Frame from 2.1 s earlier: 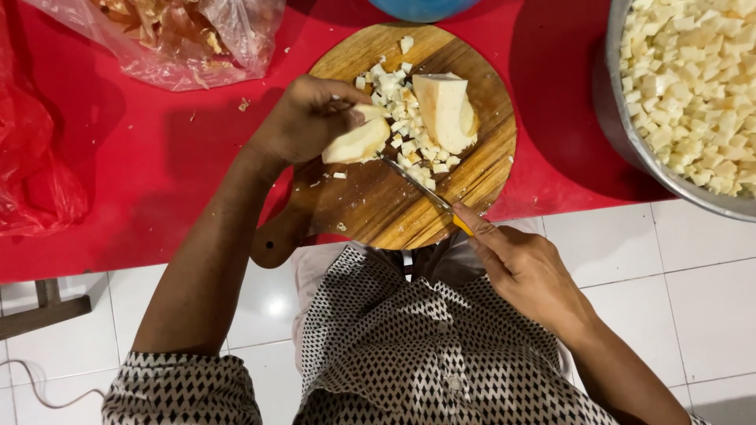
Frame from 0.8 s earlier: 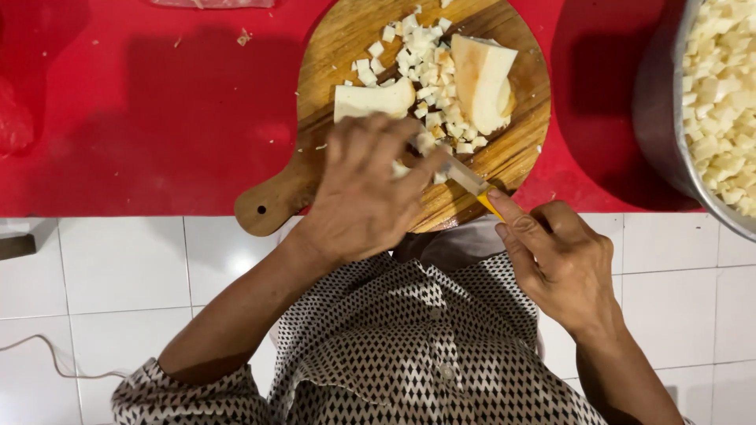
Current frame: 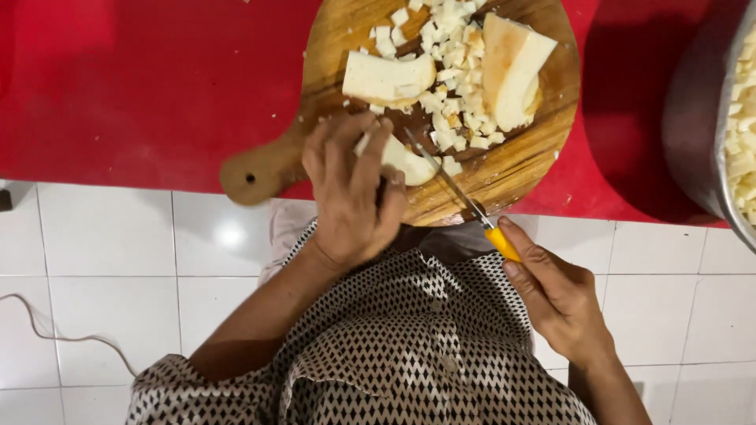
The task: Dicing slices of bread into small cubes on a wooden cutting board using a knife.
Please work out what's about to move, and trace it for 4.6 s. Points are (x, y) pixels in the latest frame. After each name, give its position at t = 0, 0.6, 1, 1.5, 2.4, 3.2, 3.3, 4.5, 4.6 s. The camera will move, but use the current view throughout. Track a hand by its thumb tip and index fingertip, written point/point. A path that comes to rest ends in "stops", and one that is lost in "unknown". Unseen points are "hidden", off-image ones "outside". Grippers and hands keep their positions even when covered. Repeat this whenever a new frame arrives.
yellow-handled knife: (476, 211) (489, 221) (488, 208) (443, 200) (439, 197) (439, 196) (436, 192) (422, 190) (431, 197)
left hand: (398, 172)/(386, 123) (398, 170)/(399, 135) (410, 188)/(420, 133) (400, 171)/(384, 140) unknown
right hand: (509, 271)/(509, 225) (529, 282)/(529, 235) (521, 271)/(523, 221) (473, 263)/(465, 215) (479, 264)/(468, 215) (471, 259)/(465, 209) (475, 256)/(460, 206) (457, 250)/(451, 200) (462, 254)/(457, 201)

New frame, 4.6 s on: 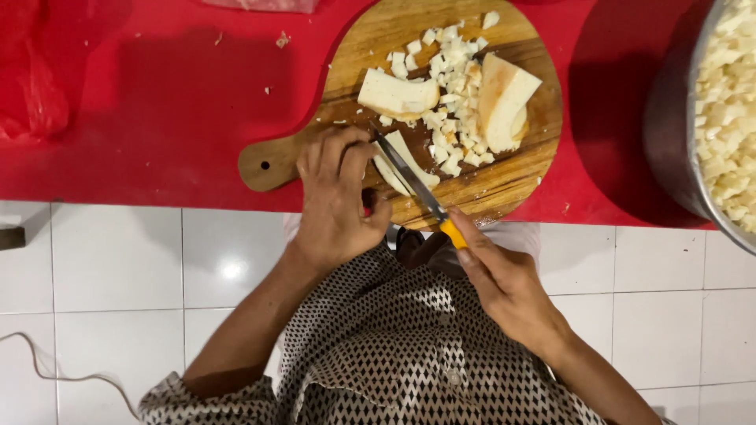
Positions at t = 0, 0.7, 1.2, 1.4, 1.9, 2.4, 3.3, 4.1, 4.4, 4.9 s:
yellow-handled knife: (433, 207) (471, 210) (472, 208) (467, 209) (460, 219) (448, 217) (442, 219) (440, 215) (431, 216) (426, 220)
white bread slice: (402, 164) (412, 174) (421, 159) (421, 163) (421, 171) (416, 173) (409, 173) (401, 174) stops
left hand: (385, 191)/(377, 150) (405, 193)/(415, 154) (420, 185)/(420, 139) (410, 188)/(419, 146) (410, 192)/(417, 159) (404, 200)/(409, 163) (405, 197)/(399, 160) (395, 196)/(394, 161) (394, 190)/(394, 162) (389, 186)/(389, 166)
right hand: (463, 259)/(458, 209) (495, 274)/(497, 225) (491, 273)/(496, 224) (485, 274)/(491, 226) (481, 276)/(474, 228) (469, 276)/(461, 228) (468, 281)/(459, 233) (462, 272)/(455, 223) (456, 273)/(445, 224) (450, 278)/(439, 226)

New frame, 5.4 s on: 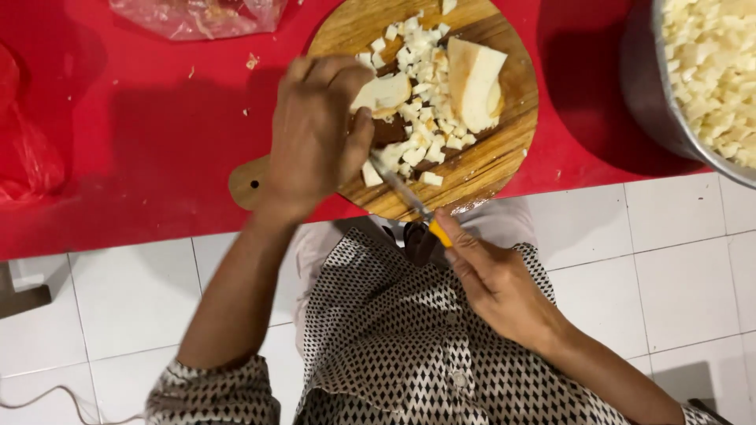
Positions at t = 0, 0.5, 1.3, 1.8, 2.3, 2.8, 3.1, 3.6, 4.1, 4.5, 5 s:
yellow-handled knife: (419, 208) (428, 193) (447, 181) (423, 184) (425, 178) (419, 184) (414, 191) (412, 193) (425, 182) (419, 185) (480, 162)
white bread slice: (380, 93) (390, 94) (381, 160) (375, 160) (372, 159) (372, 159) (374, 156) (375, 158) (379, 148) (373, 146) (380, 162)
left hand: (361, 116)/(368, 82) (383, 122)/(390, 82) (367, 171)/(361, 138) (363, 168)/(356, 148) (361, 169)/(353, 154) (364, 174)/(354, 154) (364, 175)/(351, 157) (366, 178)/(347, 159) (362, 176)/(363, 145) (372, 183)/(380, 179) (349, 182)/(379, 147)
right hand: (452, 262)/(442, 214) (467, 242)/(451, 195) (482, 224)/(457, 182) (469, 231)/(449, 190) (466, 227)/(446, 183) (463, 227)/(435, 187) (458, 233)/(428, 192) (455, 236)/(427, 194) (468, 229)/(446, 190) (460, 224)/(441, 186) (512, 218)/(499, 171)

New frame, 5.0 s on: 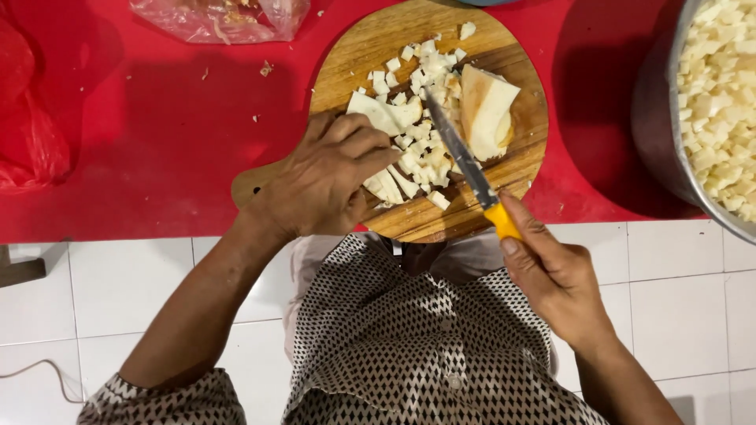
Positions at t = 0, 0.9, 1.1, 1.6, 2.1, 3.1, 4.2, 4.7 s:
yellow-handled knife: (483, 191) (447, 219) (439, 223) (546, 169) (541, 184) (467, 231) (546, 206) (471, 239)
round wooden cutting board: (428, 120) (428, 120) (428, 120) (426, 116) (442, 113) stops
white bread slice: (385, 179) (392, 176) (390, 175) (382, 177) (434, 183) (432, 196) (428, 203) (423, 200)
left hand: (353, 196)/(386, 166) (384, 194)/(380, 165) (385, 188)/(372, 164) (381, 197)/(386, 160) (438, 200)/(433, 166) (438, 211)/(422, 178) (452, 127)/(466, 99) (423, 217)/(418, 187)
right hand: (508, 250)/(501, 203) (464, 283)/(472, 235) (457, 286)/(463, 242) (512, 214)/(511, 205) (533, 234)/(562, 196) (503, 295)/(492, 243) (558, 268)/(560, 221) (500, 298)/(498, 253)

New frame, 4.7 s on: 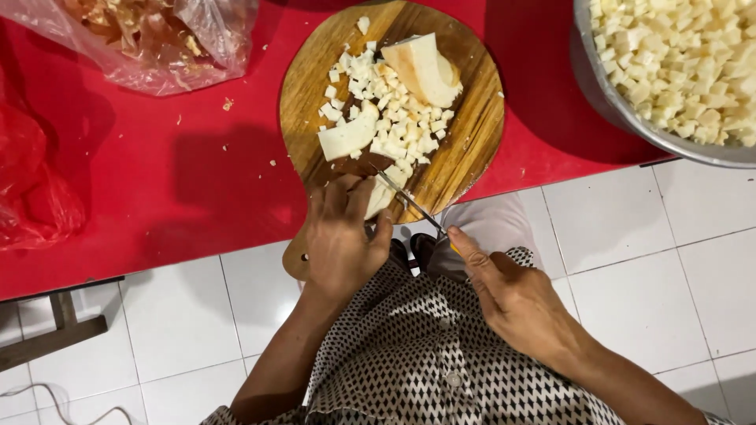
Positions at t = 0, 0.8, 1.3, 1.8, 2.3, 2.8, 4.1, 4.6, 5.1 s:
yellow-handled knife: (435, 223) (425, 212) (425, 195) (438, 160) (432, 175) (442, 183) (432, 198) (434, 189) (428, 201)
left hand: (382, 209)/(370, 182) (384, 202)/(369, 181) (384, 207)/(372, 171) (383, 211)/(372, 145) (388, 208)/(373, 153) (383, 213)/(373, 160) (386, 176)/(379, 165) (378, 171)/(374, 163) (359, 184)/(354, 170)
right hand: (477, 276)/(460, 231) (468, 265)/(440, 219) (467, 245)/(437, 201) (472, 203)/(451, 161) (464, 224)/(445, 182) (470, 228)/(449, 185) (472, 251)/(448, 207) (470, 246)/(446, 198) (468, 250)/(442, 209)

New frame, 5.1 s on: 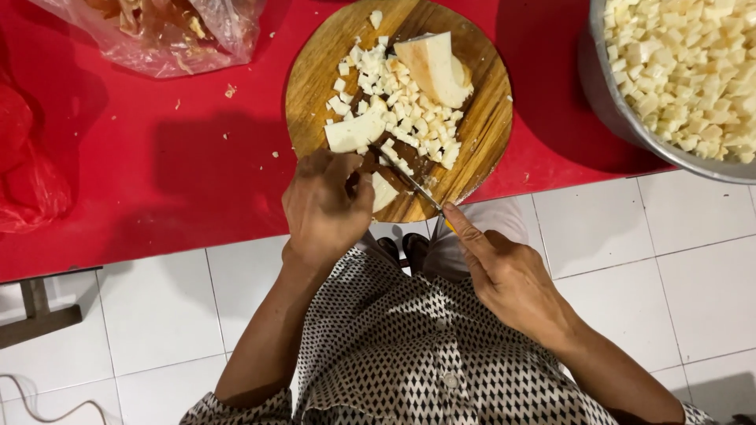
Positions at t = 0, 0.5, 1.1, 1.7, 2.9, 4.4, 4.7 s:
yellow-handled knife: (433, 202) (452, 181) (441, 219) (439, 209) (420, 217) (440, 190) (451, 214)
left hand: (365, 182)/(360, 168) (400, 191)/(437, 151) (353, 146)/(344, 144) (358, 166)/(359, 149) (376, 200)/(372, 178) (362, 161)/(360, 141) (352, 155)/(352, 119)
right hand: (472, 253)/(448, 211) (489, 229)/(466, 188) (486, 272)/(472, 224) (469, 266)/(460, 216) (461, 271)/(441, 226) (481, 242)/(458, 199) (492, 265)/(474, 221)

